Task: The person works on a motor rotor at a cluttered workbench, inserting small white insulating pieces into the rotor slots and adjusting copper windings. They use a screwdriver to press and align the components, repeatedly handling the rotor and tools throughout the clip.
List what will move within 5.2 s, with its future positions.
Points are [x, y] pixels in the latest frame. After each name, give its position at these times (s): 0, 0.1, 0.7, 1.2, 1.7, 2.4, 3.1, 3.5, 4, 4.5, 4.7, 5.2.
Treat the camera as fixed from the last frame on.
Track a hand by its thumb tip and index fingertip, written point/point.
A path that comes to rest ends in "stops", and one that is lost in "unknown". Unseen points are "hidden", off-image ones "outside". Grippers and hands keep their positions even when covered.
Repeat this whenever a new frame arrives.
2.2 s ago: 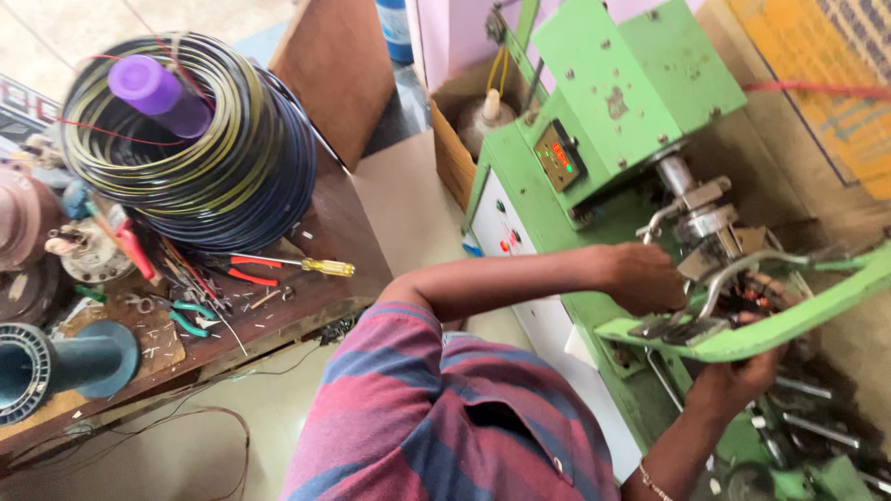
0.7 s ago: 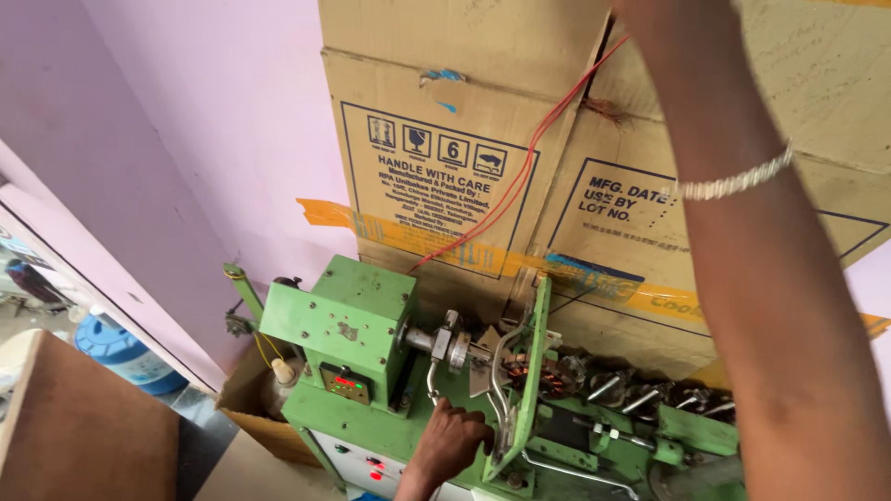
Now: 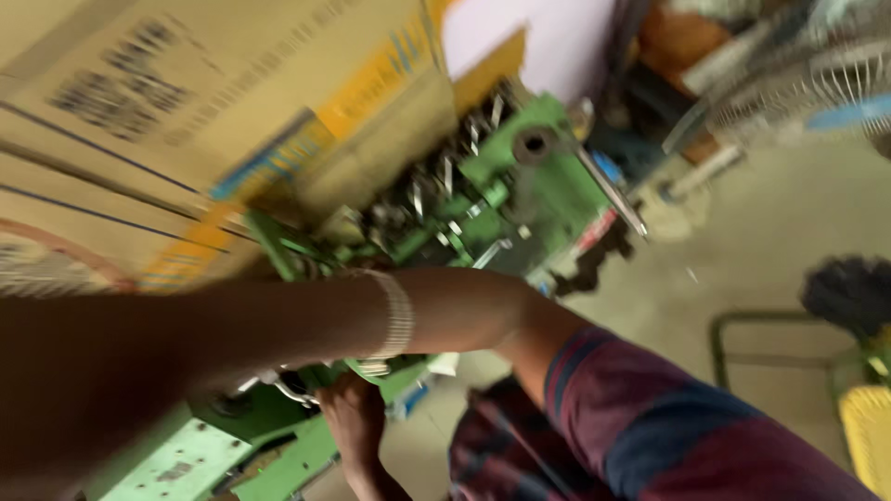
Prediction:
copper-wound motor rotor with shaft: [504, 379] [504, 379] [504, 379] [504, 379] [504, 379] hidden hidden hidden outside outside outside outside
steel machine lever handle: [608, 192] [608, 192] [608, 192] [779, 364] hidden hidden hidden hidden hidden hidden hidden hidden
left hand: [364, 386]/[367, 384] [378, 405]/[381, 399] [433, 399]/[439, 393] [425, 441]/[440, 430] outside outside outside outside outside outside outside outside
right hand: [195, 435]/[157, 424] [356, 497]/[334, 498] [750, 361]/[739, 360] [791, 353]/[786, 356] [600, 371]/[593, 367] [553, 436]/[547, 427] [583, 445]/[571, 428] outside outside outside outside outside

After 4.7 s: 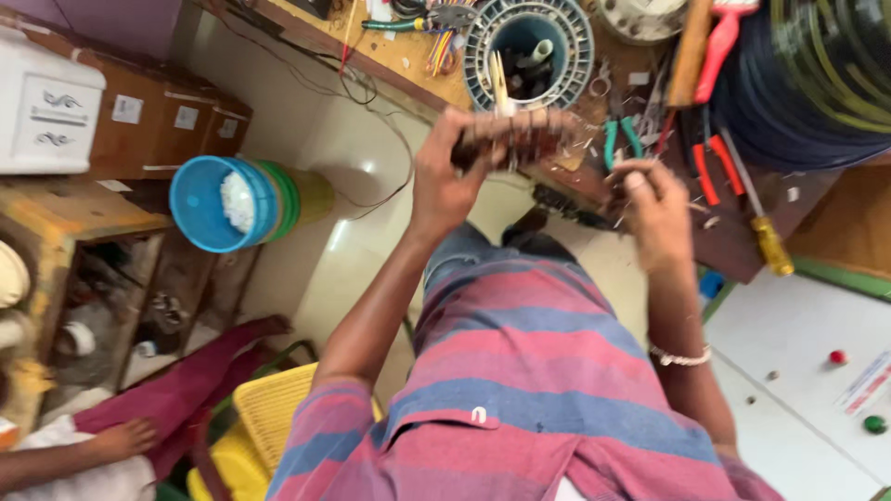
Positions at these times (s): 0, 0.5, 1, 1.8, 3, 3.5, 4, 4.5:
copper-wound motor rotor with shaft: [512, 136] [566, 11] [616, 23] [594, 37] [591, 51] [591, 51] [583, 58] [592, 72]
left hand: [500, 154]/[489, 125] [547, 90]/[565, 50] [590, 100]/[614, 47] [579, 98]/[602, 60] [570, 99]/[577, 75] [578, 90]/[581, 58] [578, 89]/[582, 39] [566, 97]/[574, 56]
right hand: [622, 175]/[609, 168] [631, 124]/[632, 113] [610, 115]/[629, 85] [606, 117]/[604, 95] [600, 95]/[603, 101] [606, 88]/[605, 97] [611, 93]/[610, 92] [611, 112]/[621, 89]

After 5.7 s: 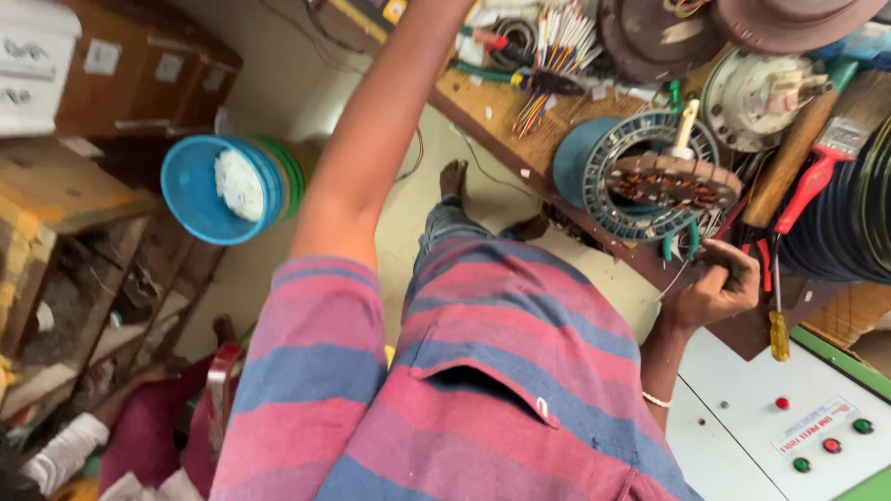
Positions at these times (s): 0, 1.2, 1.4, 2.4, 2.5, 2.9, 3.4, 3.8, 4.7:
cutting pliers with green and red handles: [518, 70] outside outside outside stops
small white insulating piece: hidden hidden hidden hidden hidden hidden [448, 0] [460, 11] [618, 253]
right hand: [719, 263]/[714, 249] [698, 299]/[696, 284] [697, 306]/[696, 290] [685, 311]/[684, 294] [684, 314]/[683, 297] [684, 310]/[684, 294] [718, 303]/[716, 288] [707, 260]/[714, 244] [621, 258]/[637, 250]

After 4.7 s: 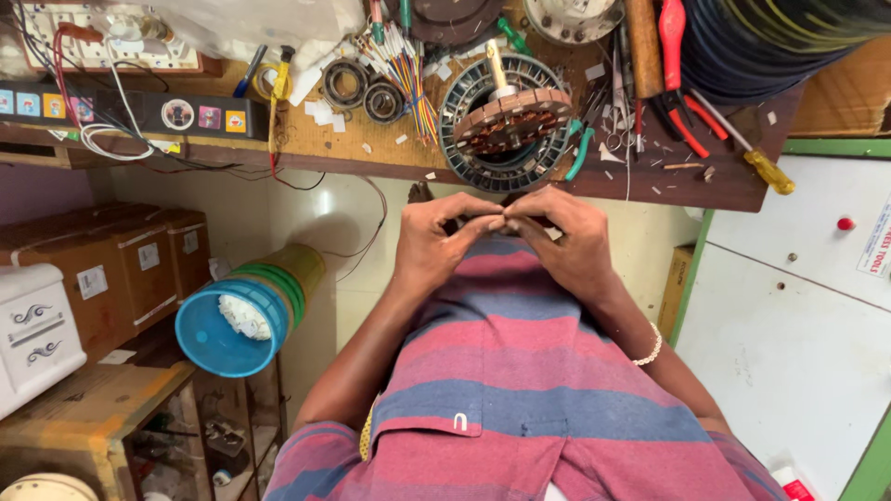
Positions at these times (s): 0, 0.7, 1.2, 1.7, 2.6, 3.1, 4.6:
small white insulating piece: [504, 220] [518, 205] [523, 196] [512, 199] hidden hidden hidden
left hand: [495, 218]/[498, 206] [507, 206]/[503, 201] [516, 202]/[513, 189] [509, 206]/[505, 195] [522, 206]/[512, 204] [535, 218]/[529, 209] [517, 140]/[530, 82]
right hand: [510, 222]/[514, 209] [520, 208]/[524, 197] [524, 202]/[529, 183] [521, 201]/[529, 192] [531, 205]/[531, 193] [534, 209]/[538, 196] [555, 127]/[554, 121]

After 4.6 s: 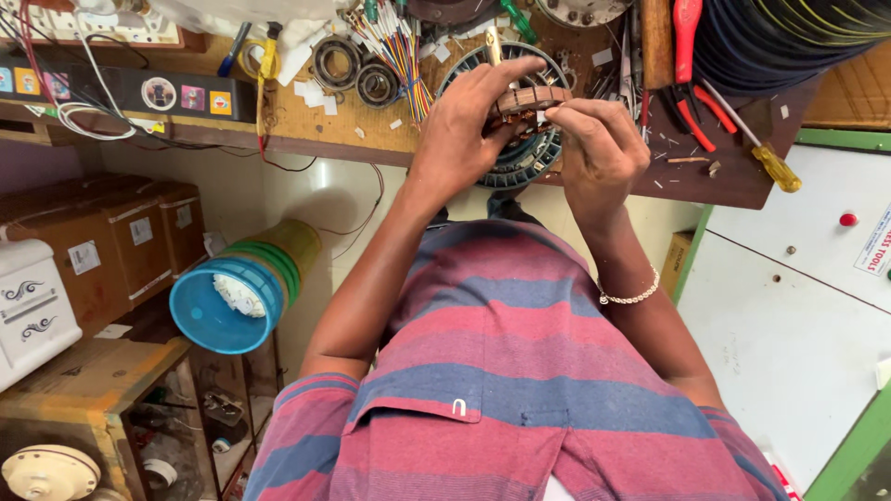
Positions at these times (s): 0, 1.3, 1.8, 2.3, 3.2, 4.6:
copper-wound motor rotor with shaft: [523, 106] [528, 117] [533, 113] [540, 110] [538, 128] [525, 154]
left hand: [518, 128]/[533, 66] [516, 131]/[523, 95] [521, 126]/[520, 94] [520, 127]/[515, 99] [516, 150]/[519, 110] [531, 168]/[511, 143]
right hand: [558, 115]/[557, 109] [548, 120]/[547, 111] [557, 124]/[539, 111] [551, 125]/[534, 115] [537, 136]/[555, 121] [543, 169]/[539, 133]

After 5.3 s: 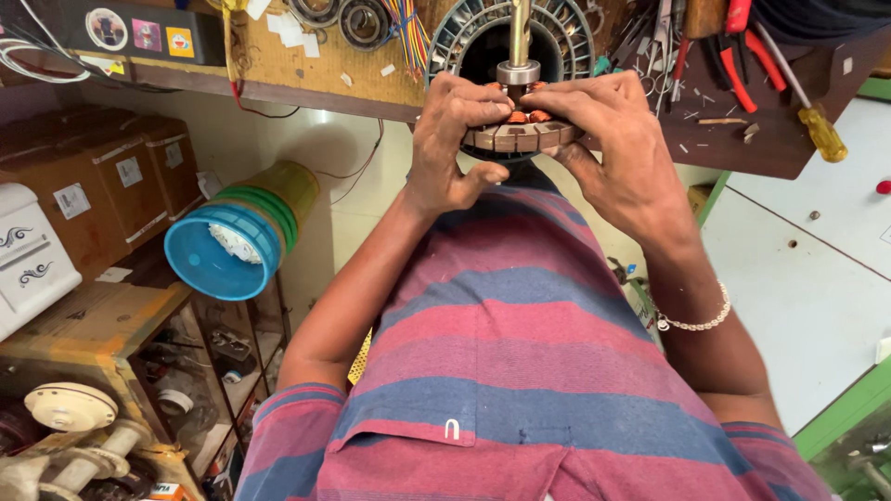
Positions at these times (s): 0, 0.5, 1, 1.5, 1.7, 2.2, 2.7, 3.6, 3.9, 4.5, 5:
copper-wound motor rotor with shaft: [518, 128] [519, 130] [522, 126] [526, 127] [527, 128] [520, 122] [515, 116] [527, 120] [529, 123] [530, 120] [558, 84]
left hand: [515, 177]/[500, 109] [516, 156]/[503, 109] [527, 152]/[503, 113] [529, 150]/[504, 118] [530, 147]/[506, 118] [527, 148]/[500, 113] [530, 140]/[497, 104] [531, 145]/[516, 99] [528, 140]/[523, 107] [534, 138]/[523, 104] [555, 102]/[548, 39]
right hand: [555, 153]/[534, 96] [554, 158]/[534, 94] [542, 155]/[544, 89] [571, 146]/[558, 107] [574, 121]/[564, 93] [560, 123]/[546, 98] [553, 127]/[554, 92] [541, 138]/[561, 89] [545, 138]/[559, 99] [547, 135]/[556, 95] [569, 105]/[629, 14]

